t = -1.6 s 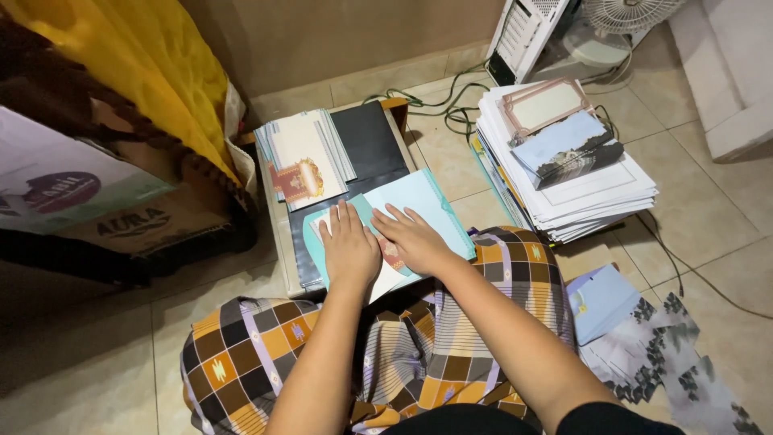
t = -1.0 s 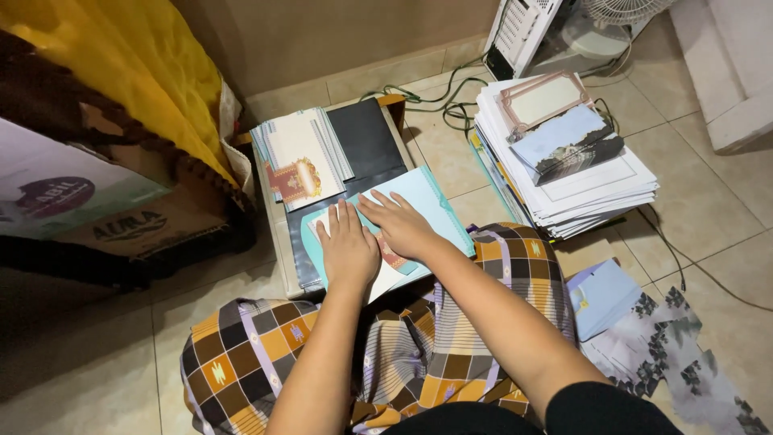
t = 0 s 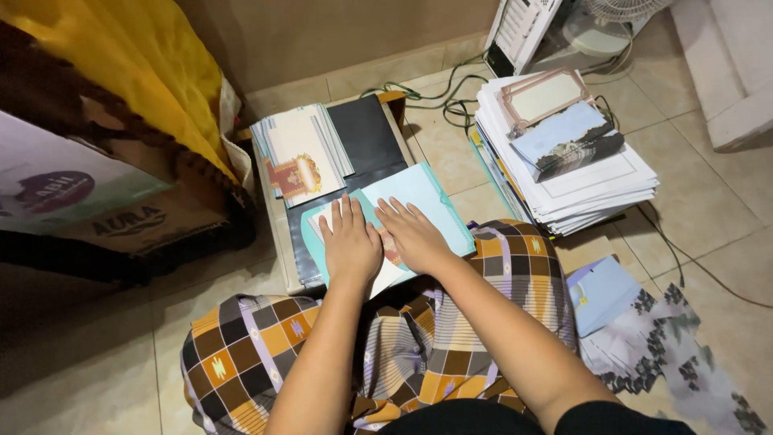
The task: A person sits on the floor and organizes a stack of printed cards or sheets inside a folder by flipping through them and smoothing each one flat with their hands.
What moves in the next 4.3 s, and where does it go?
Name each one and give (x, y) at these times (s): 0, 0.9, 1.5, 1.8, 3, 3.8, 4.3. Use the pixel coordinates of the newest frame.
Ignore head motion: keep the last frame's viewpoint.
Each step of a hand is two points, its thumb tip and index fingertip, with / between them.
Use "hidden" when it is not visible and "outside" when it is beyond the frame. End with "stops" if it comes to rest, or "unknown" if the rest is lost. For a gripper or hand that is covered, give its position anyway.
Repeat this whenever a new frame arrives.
left hand: (370, 226)/(355, 203) (374, 216)/(362, 195) (377, 230)/(369, 204) (374, 231)/(366, 205) (373, 235)/(360, 206) (370, 231)/(377, 226) (385, 231)/(391, 234)
right hand: (395, 230)/(372, 207) (399, 238)/(381, 218) (404, 240)/(380, 218) (389, 220)/(364, 199) (401, 237)/(371, 220) (403, 255)/(395, 220) (418, 248)/(410, 219)

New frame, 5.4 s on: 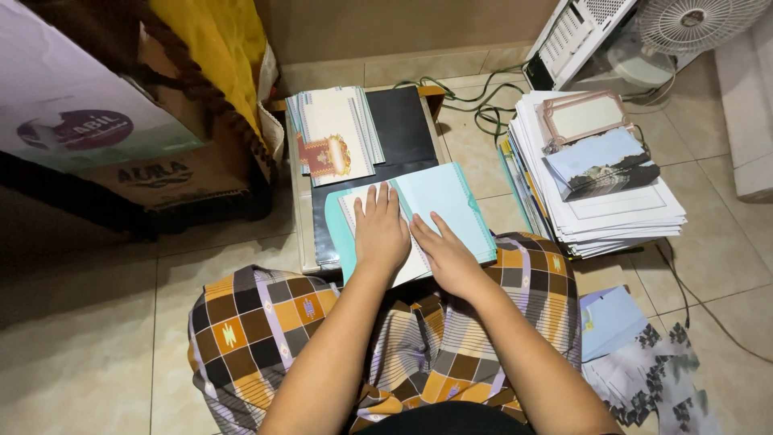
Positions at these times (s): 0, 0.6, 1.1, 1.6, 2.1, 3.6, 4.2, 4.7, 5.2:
right hand: (430, 250)/(411, 224) (416, 229)/(399, 205) (410, 218)/(393, 196) (428, 251)/(409, 227) (411, 220)/(392, 197) (405, 204)/(389, 182) (421, 239)/(402, 217) (408, 211)/(396, 189) (417, 223)/(409, 198)

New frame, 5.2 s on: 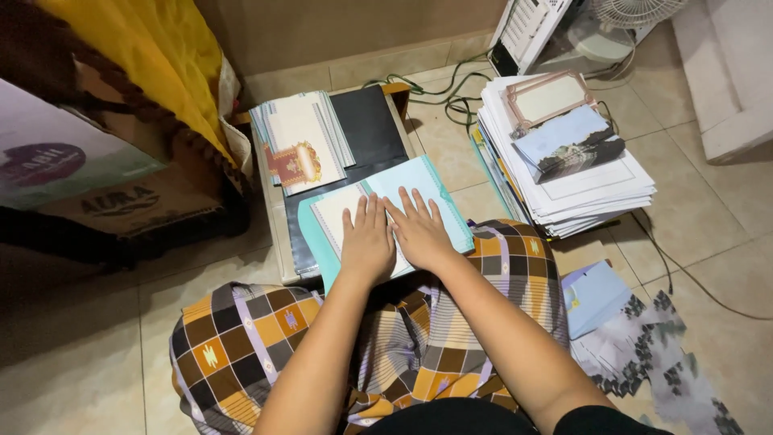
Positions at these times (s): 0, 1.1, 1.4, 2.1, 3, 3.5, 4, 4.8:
teal and cream printed card: (354, 236) (360, 241) (363, 240) (367, 241) (357, 235) (340, 204) (306, 141) (298, 141)
left hand: (390, 227)/(381, 203) (380, 221)/(374, 196) (373, 221)/(371, 197) (371, 221)/(363, 194) (411, 250)/(397, 229) (343, 248)/(370, 214) (296, 164)/(289, 144) (396, 201)/(377, 175)
right hand: (395, 224)/(386, 200) (407, 244)/(396, 221) (387, 213)/(377, 192) (378, 217)/(370, 192) (409, 203)/(395, 177) (409, 199)/(403, 173) (402, 204)/(403, 174) (439, 215)/(456, 198)

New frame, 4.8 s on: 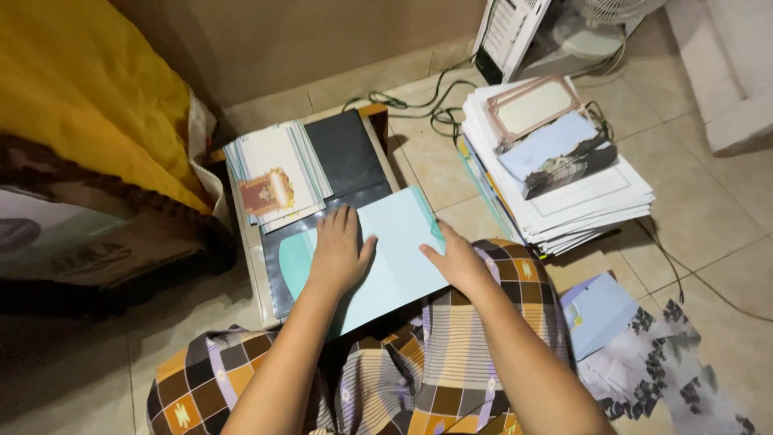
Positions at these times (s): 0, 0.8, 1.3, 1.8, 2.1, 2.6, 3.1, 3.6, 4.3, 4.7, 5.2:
teal and cream printed card: (372, 256) (349, 268) (354, 264) (337, 278) (333, 278) (329, 290) stops
left hand: (373, 237)/(352, 210) (333, 250)/(350, 247) (337, 251)/(343, 242) (354, 253)/(353, 230) (361, 253)/(361, 227) (365, 254)/(356, 225) (360, 252)/(349, 225) (362, 252)/(348, 224) (359, 253)/(344, 224) stops
right hand: (420, 246)/(439, 224) (365, 302)/(349, 274) (402, 288)/(392, 270) (378, 282)/(368, 249) (408, 288)/(376, 262) (400, 289)/(375, 265) (379, 266)/(371, 238) (368, 243)/(361, 218) (364, 247)/(357, 221) (395, 277)/(365, 255) (382, 257)/(356, 233)

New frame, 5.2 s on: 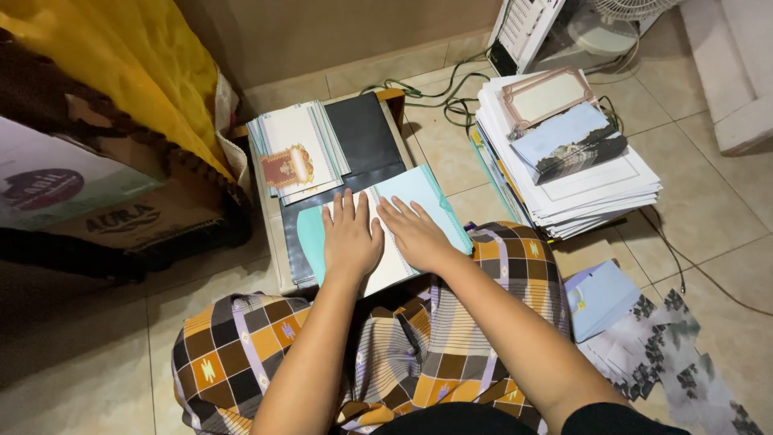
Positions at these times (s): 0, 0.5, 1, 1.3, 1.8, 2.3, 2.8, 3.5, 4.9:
teal and cream printed card: (358, 243) (356, 243) (355, 243) (356, 242) (358, 244) (356, 245) (357, 244) (356, 241) (363, 209)
left hand: (376, 221)/(363, 197) (377, 221)/(363, 197) (378, 221)/(362, 196) (380, 223)/(363, 197) (380, 222)/(363, 197) (380, 224)/(363, 199) (379, 209)/(376, 186) (373, 203)/(371, 184) (330, 210)/(327, 205)
right hand: (400, 229)/(375, 205) (394, 232)/(381, 209) (394, 236)/(386, 211) (398, 240)/(389, 215) (403, 241)/(392, 218) (390, 217)/(382, 193) (405, 242)/(391, 216) (389, 245)/(393, 220) (428, 209)/(457, 171)

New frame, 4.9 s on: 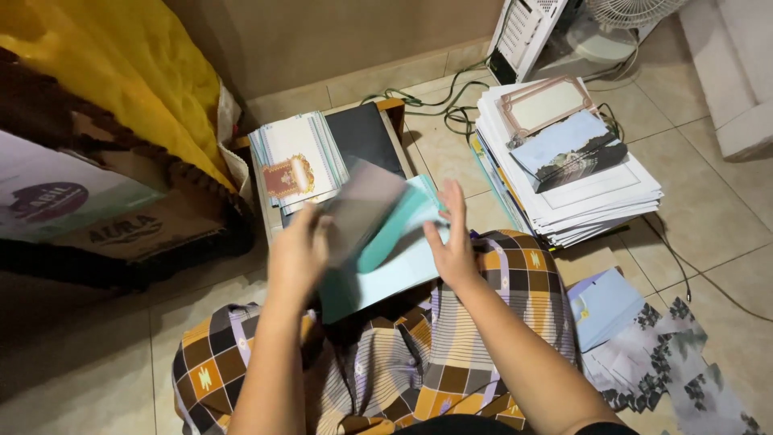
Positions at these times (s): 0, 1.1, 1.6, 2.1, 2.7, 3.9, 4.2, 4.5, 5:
teal and cream printed card: (362, 217) (290, 164) stops
teal and cream printed card: (393, 262) (356, 261) stops
left hand: (329, 220)/(326, 215) (368, 242)/(368, 213) (365, 243)/(354, 217) (366, 239)/(353, 213) (365, 243)/(351, 217) (363, 247)/(357, 220) (362, 231)/(354, 207) (370, 257)/(365, 230) (372, 244)/(366, 216)
right hand: (426, 218)/(455, 180) (398, 259)/(375, 248) (385, 239)/(356, 218) (400, 253)/(372, 235) (393, 254)/(369, 236) (374, 235)/(362, 213) (392, 265)/(380, 242) (388, 256)/(372, 233) (394, 255)/(378, 232)

